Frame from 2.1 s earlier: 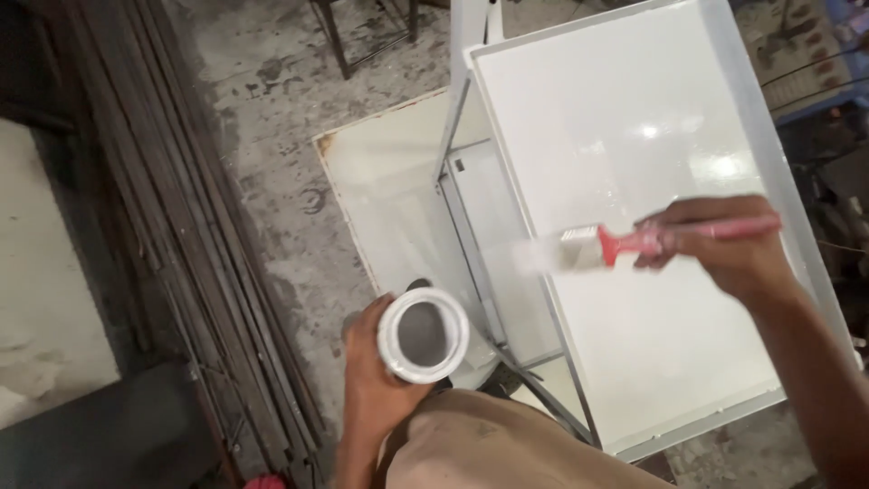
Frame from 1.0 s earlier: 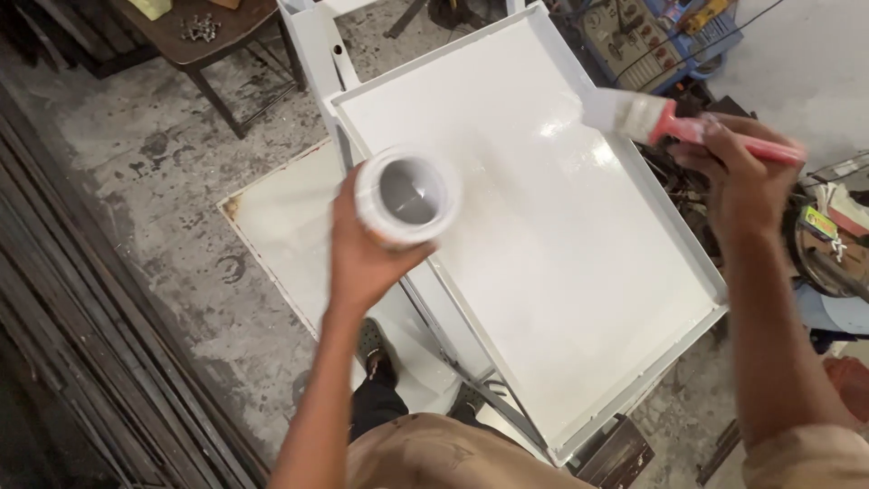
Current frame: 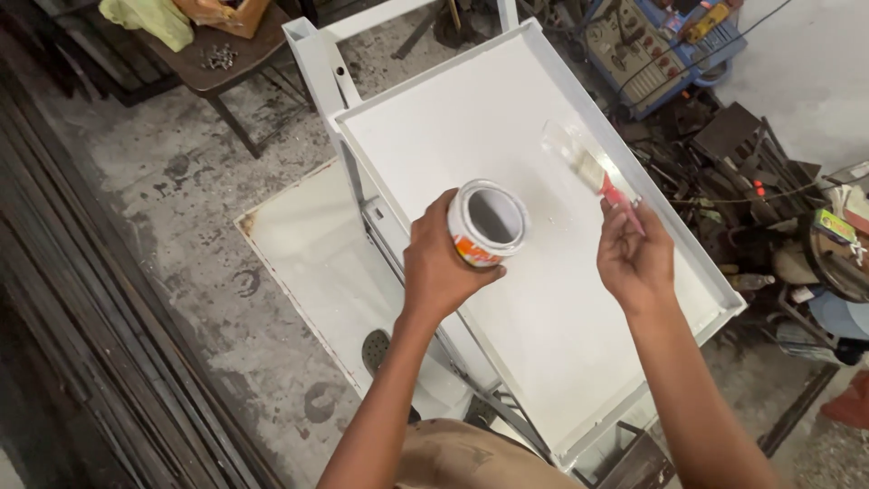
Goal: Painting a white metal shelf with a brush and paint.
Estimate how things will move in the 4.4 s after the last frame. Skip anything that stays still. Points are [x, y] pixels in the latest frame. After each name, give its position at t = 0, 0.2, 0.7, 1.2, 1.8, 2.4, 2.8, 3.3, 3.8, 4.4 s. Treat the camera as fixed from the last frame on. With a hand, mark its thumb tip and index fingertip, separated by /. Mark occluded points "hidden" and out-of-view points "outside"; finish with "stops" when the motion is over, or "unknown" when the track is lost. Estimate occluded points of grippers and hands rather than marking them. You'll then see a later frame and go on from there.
open paint can with orange label: [486, 227] [501, 220] [429, 297] [359, 352] [373, 369] [384, 374] [369, 373] [370, 366] [346, 334] [330, 320]
red-handled paintbrush: [602, 182] [594, 243] [633, 296] [583, 209] [591, 100] [657, 278] [597, 333] [544, 229] [554, 90] [572, 54]
left hand: [504, 273]/[456, 192] [515, 269]/[474, 182] [451, 339]/[397, 263] [388, 384]/[327, 326] [401, 400]/[346, 342] [411, 404]/[354, 344] [399, 405]/[342, 347] [398, 393]/[335, 340] [372, 361]/[316, 309] [352, 344]/[305, 293]
right hand: [642, 199]/[620, 198] [613, 274]/[608, 250] [644, 303]/[628, 299] [618, 163]/[593, 215] [599, 122]/[596, 116] [664, 288]/[653, 281] [602, 345]/[594, 340] [549, 231]/[547, 229] [546, 85]/[544, 88] [567, 48]/[561, 54]

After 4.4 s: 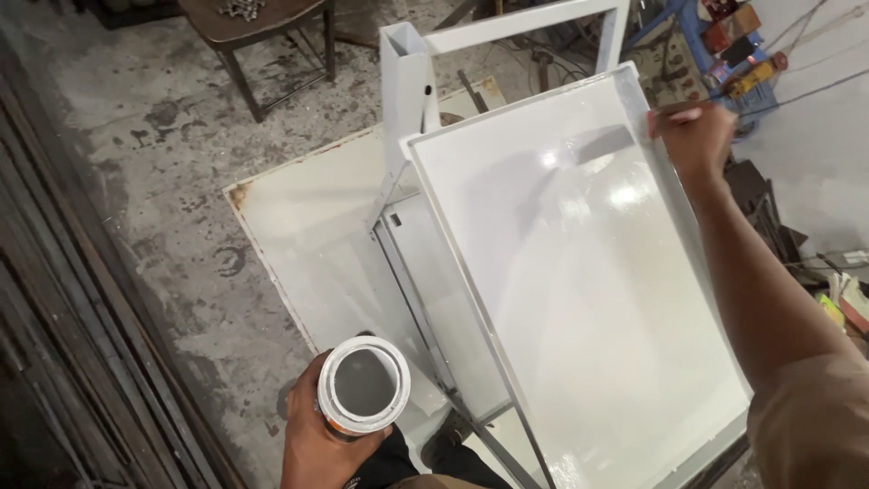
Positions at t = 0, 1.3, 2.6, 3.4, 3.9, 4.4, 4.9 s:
open paint can with orange label: [363, 388] [342, 398] outside outside [337, 444] [364, 443] [381, 439]
red-handled paintbrush: [663, 121] [538, 142] [541, 357] [586, 433] [577, 348] outside [576, 250]
left hand: [386, 422]/[335, 351] [367, 432]/[300, 368] outside/[328, 485] outside/[307, 467] [365, 485]/[303, 404] [386, 486]/[332, 403] [401, 487]/[352, 399]
right hand: [659, 114]/[650, 117] [549, 139]/[550, 132] [552, 376]/[533, 359] [604, 442]/[597, 449] [597, 351]/[583, 349] outside [589, 266]/[577, 259]

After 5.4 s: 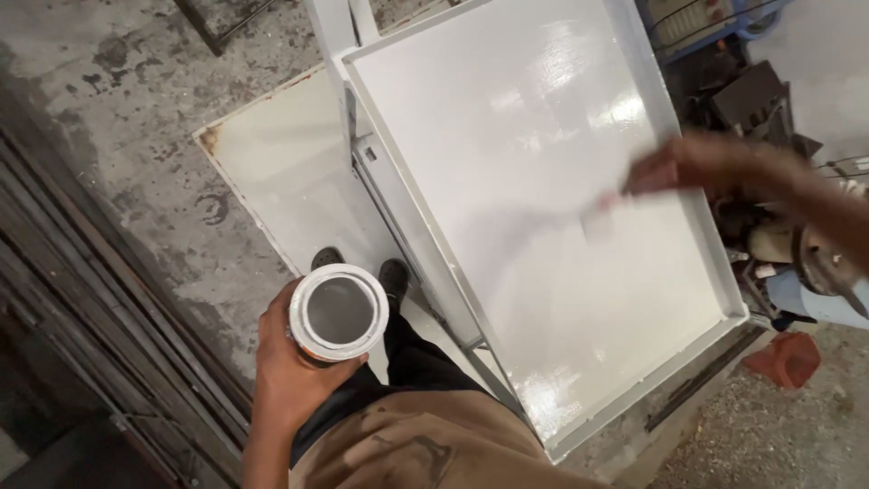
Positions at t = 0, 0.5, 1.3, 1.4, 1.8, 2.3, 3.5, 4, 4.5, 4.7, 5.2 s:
open paint can with orange label: [338, 315] [353, 304] [346, 298] [340, 296] [340, 267] [242, 201] [310, 169] [398, 46] [211, 83] [187, 119] [131, 124]
red-handled paintbrush: [625, 194] [696, 318] [671, 173] [699, 260] [677, 86] outside [407, 159] [626, 79] [726, 319] [618, 220] [679, 136]
left hand: [362, 356]/[300, 282] [372, 348]/[319, 267] [369, 335]/[316, 261] [363, 333]/[311, 260] [355, 307]/[307, 219] [263, 242]/[213, 159] [322, 223]/[273, 107] [408, 120]/outside [256, 147]/[174, 38] [231, 171]/[150, 82] [187, 176]/[93, 91]
right hand: [636, 199]/[626, 201] [720, 326]/[694, 323] [692, 176]/[678, 175] [719, 261]/[708, 251] [662, 118]/[667, 104] [544, 63]/[544, 59] [418, 163]/[415, 152] [663, 83]/[673, 84] [735, 338]/[718, 340] [662, 216]/[652, 224] [693, 142]/[697, 142]

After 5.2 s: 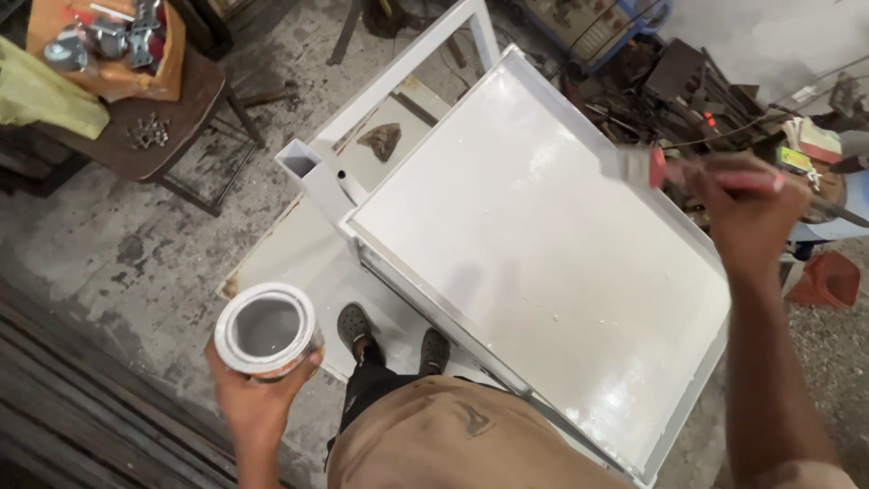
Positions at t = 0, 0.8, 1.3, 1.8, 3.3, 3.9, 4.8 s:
open paint can with orange label: [269, 333] [400, 325] [381, 386] [379, 332] [378, 300] [292, 309] [359, 239]
red-handled paintbrush: [682, 171] [703, 306] [607, 228] [551, 88] [540, 82] [550, 119] [507, 207]
left hand: [317, 354]/[238, 321] [437, 356]/[376, 307] [425, 411]/[350, 367] [422, 359]/[342, 310] [422, 326]/[344, 280] [348, 326]/[259, 301] [409, 267]/[325, 219]
right hand: [696, 172]/[699, 170] [730, 305]/[726, 300] [599, 231]/[600, 223] [536, 89]/[544, 87] [523, 89]/[526, 91] [533, 121]/[541, 122] [515, 197]/[514, 190]

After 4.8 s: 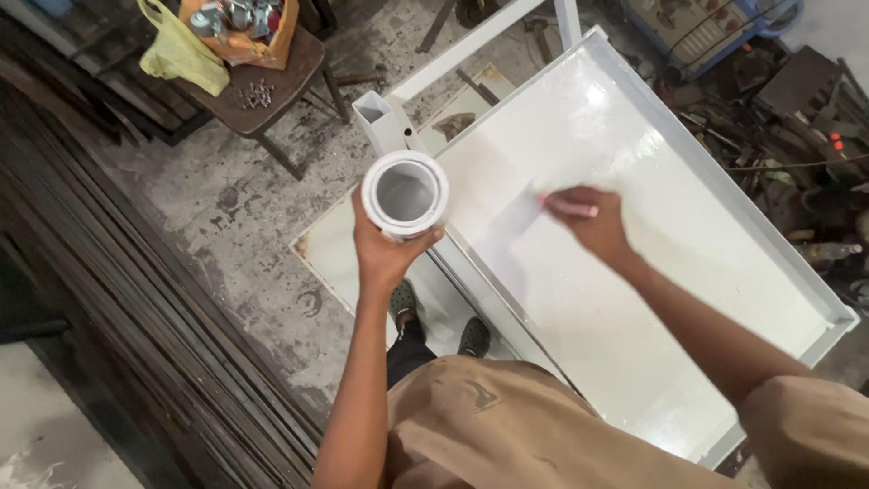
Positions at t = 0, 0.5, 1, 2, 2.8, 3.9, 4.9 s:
open paint can with orange label: [405, 197] [430, 182] [418, 123] [409, 10] [416, 24] [418, 28] [437, 25]
red-handled paintbrush: [557, 204] [566, 187] [565, 208] [576, 222] [621, 184] [694, 328] [672, 368]
left hand: [443, 231]/[379, 174] [461, 217]/[406, 158] [454, 170]/[393, 99] [448, 59]/outside [450, 68]/outside [453, 77]/outside [444, 93]/[401, 12]
right hand: [566, 196]/[567, 189] [555, 195]/[555, 192] [557, 204]/[557, 204] [565, 230]/[562, 231] [604, 196]/[604, 188] [698, 319]/[690, 321] [674, 372]/[669, 368]

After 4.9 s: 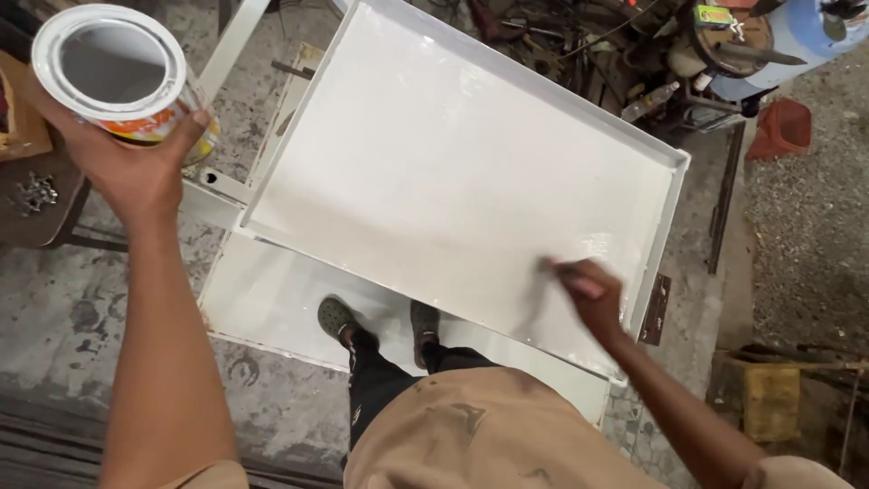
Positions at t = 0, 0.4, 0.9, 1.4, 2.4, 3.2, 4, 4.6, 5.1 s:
open paint can with orange label: [122, 75] [130, 76] [141, 91] [136, 97] [126, 89] [78, 77] [116, 70] [79, 58] [75, 56]
red-handled paintbrush: [568, 274] [690, 208] [703, 210] [647, 246] [540, 198] [639, 120] [704, 155] [627, 132] [328, 222]
left hand: [196, 141]/[55, 85] [193, 136]/[99, 85] [189, 119]/[136, 93] [181, 134]/[127, 97] [176, 132]/[111, 93] [168, 126]/[13, 72] [189, 122]/[57, 60] [171, 112]/[36, 52] [173, 98]/[9, 48]
right hand: [571, 277]/[566, 274] [673, 213]/[671, 214] [712, 213]/[695, 227] [656, 238]/[642, 248] [543, 199]/[542, 194] [640, 105]/[647, 105] [670, 146]/[669, 145] [623, 122]/[625, 124] [327, 226]/[323, 220]

